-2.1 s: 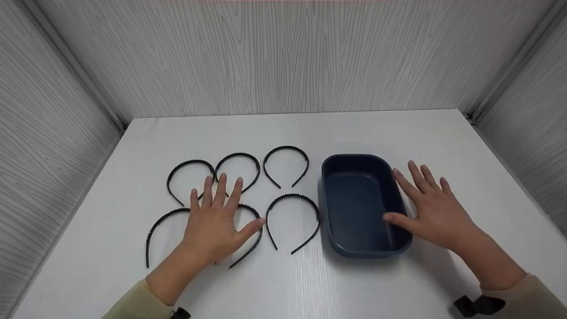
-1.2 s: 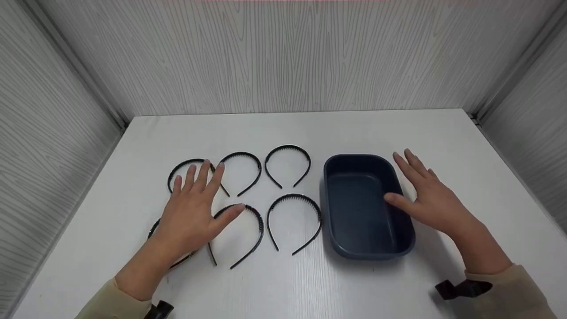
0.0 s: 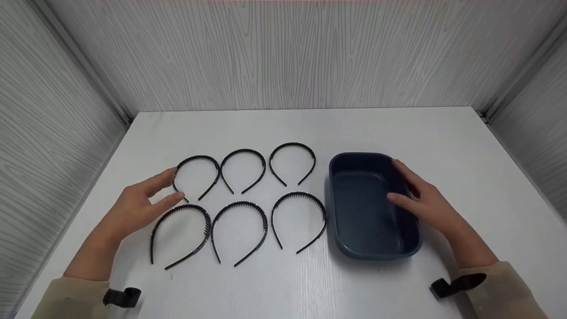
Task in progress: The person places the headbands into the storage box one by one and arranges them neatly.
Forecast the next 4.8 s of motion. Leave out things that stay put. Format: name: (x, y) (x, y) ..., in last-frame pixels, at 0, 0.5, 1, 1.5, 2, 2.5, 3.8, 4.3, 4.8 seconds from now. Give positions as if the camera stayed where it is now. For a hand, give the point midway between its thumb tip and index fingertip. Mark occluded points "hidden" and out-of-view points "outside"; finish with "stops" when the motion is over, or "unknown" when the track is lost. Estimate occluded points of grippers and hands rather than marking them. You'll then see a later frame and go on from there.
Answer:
black toothed headband: (180, 234) (180, 234) (180, 234) (181, 234) (180, 234) (180, 235) (177, 236) (183, 226) (222, 202)
left hand: (176, 179) (177, 189) (181, 198) (182, 201) (183, 202) (182, 202) (183, 205) (189, 193) (224, 167)

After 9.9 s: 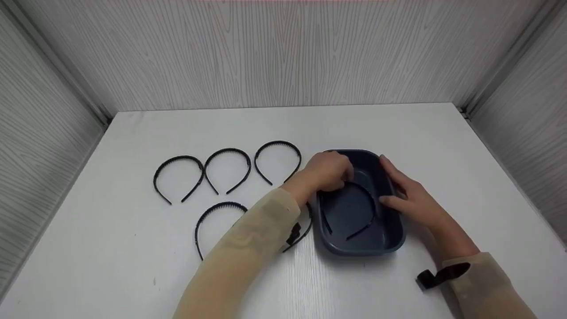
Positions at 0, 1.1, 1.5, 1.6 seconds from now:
left hand: (342, 176) (339, 163) (308, 153) (298, 152)

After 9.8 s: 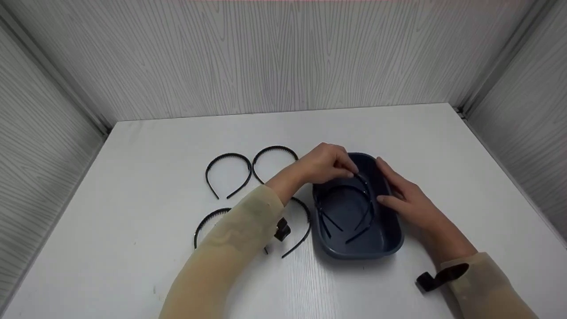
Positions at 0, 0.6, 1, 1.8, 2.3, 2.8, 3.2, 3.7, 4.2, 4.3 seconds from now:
left hand: (352, 170) (355, 174) (355, 177) (355, 181) (355, 182) (354, 182) (354, 182) (354, 182) (353, 164) (348, 158)

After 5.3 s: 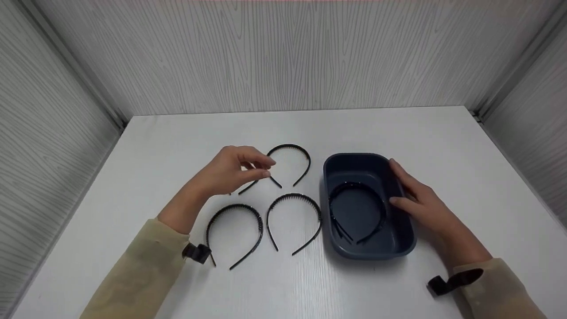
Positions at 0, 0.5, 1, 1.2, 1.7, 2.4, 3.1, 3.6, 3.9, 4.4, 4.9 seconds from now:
left hand: (268, 167) (250, 190) (252, 202) (252, 206) (253, 208) (253, 209) (253, 209) (253, 209) (252, 209) (251, 209) (247, 208)

